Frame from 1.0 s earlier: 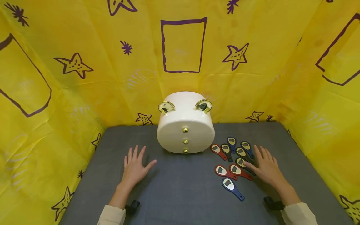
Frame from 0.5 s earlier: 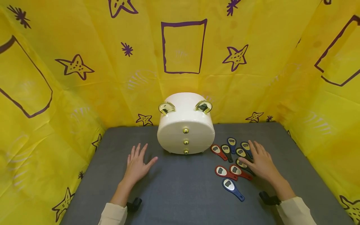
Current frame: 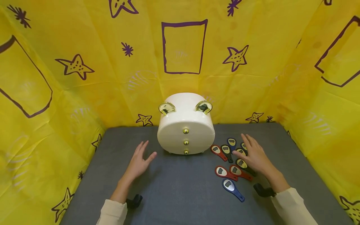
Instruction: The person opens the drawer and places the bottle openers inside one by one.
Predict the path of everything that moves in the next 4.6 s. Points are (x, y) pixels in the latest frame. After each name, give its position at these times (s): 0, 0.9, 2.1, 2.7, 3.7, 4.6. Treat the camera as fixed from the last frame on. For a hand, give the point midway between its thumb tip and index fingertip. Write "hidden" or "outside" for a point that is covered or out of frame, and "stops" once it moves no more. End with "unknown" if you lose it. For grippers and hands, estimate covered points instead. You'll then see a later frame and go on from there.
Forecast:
white top drawer with gold knob: (186, 129) (186, 129) (185, 128) (186, 127) (187, 140) (187, 149)
left hand: (149, 148) (152, 134) (158, 122) stops
right hand: (237, 143) (223, 131) (183, 136) (182, 134) (182, 155) (184, 170)

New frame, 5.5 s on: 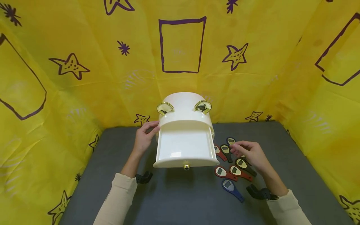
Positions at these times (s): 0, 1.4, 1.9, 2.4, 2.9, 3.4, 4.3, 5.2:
blue bottle opener: hidden (246, 148) (247, 148) (247, 149) (250, 141) (247, 127) (212, 118) (176, 142)
right hand: (231, 148) (249, 153) (249, 153) (250, 153) (252, 144) (250, 130) (216, 124) (179, 145)

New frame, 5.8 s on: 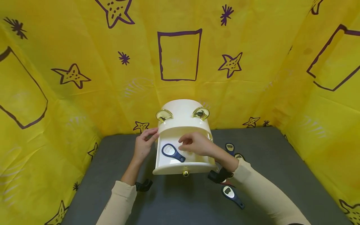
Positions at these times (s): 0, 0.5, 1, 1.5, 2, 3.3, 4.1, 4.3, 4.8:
black bottle opener: (239, 157) (239, 157) (239, 157) (239, 157) (239, 157) (241, 159) (242, 160) (241, 158) (238, 148)
right hand: (177, 147) (203, 137) (222, 140) (233, 149) (243, 159) (245, 164) (245, 165) (244, 164) (241, 154)

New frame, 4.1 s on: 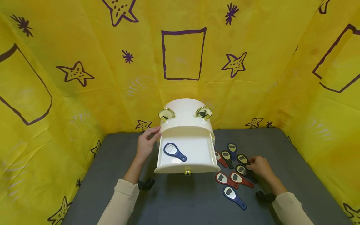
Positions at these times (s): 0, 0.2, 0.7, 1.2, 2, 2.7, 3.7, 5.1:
black bottle opener: (244, 161) (243, 159) (241, 149) (237, 138) (231, 123) (215, 123) (189, 138) (187, 145)
right hand: (247, 166) (247, 165) (244, 154) (241, 144) (234, 128) (219, 129) (192, 143) (217, 142)

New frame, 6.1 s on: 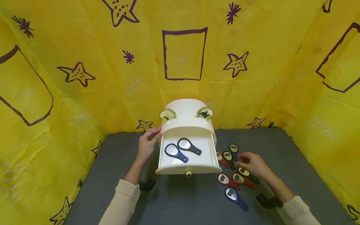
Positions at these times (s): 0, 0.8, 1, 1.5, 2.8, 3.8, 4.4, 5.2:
red bottle opener: (242, 181) (242, 181) (242, 181) (242, 180) (240, 179) (245, 160) (239, 150) (224, 133)
right hand: (235, 163) (248, 183) (248, 185) (249, 189) (242, 185) (248, 166) (243, 155) (228, 139)

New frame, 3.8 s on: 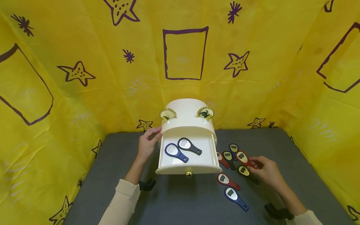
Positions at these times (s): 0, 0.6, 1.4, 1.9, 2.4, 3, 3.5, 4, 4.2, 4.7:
red bottle opener: (245, 160) (239, 150) (225, 133) (213, 134) (205, 136) (199, 138) (199, 139) stops
right hand: (248, 167) (243, 156) (228, 139) (218, 140) (208, 142) (201, 143) (200, 144) (200, 144) (200, 143) (203, 146)

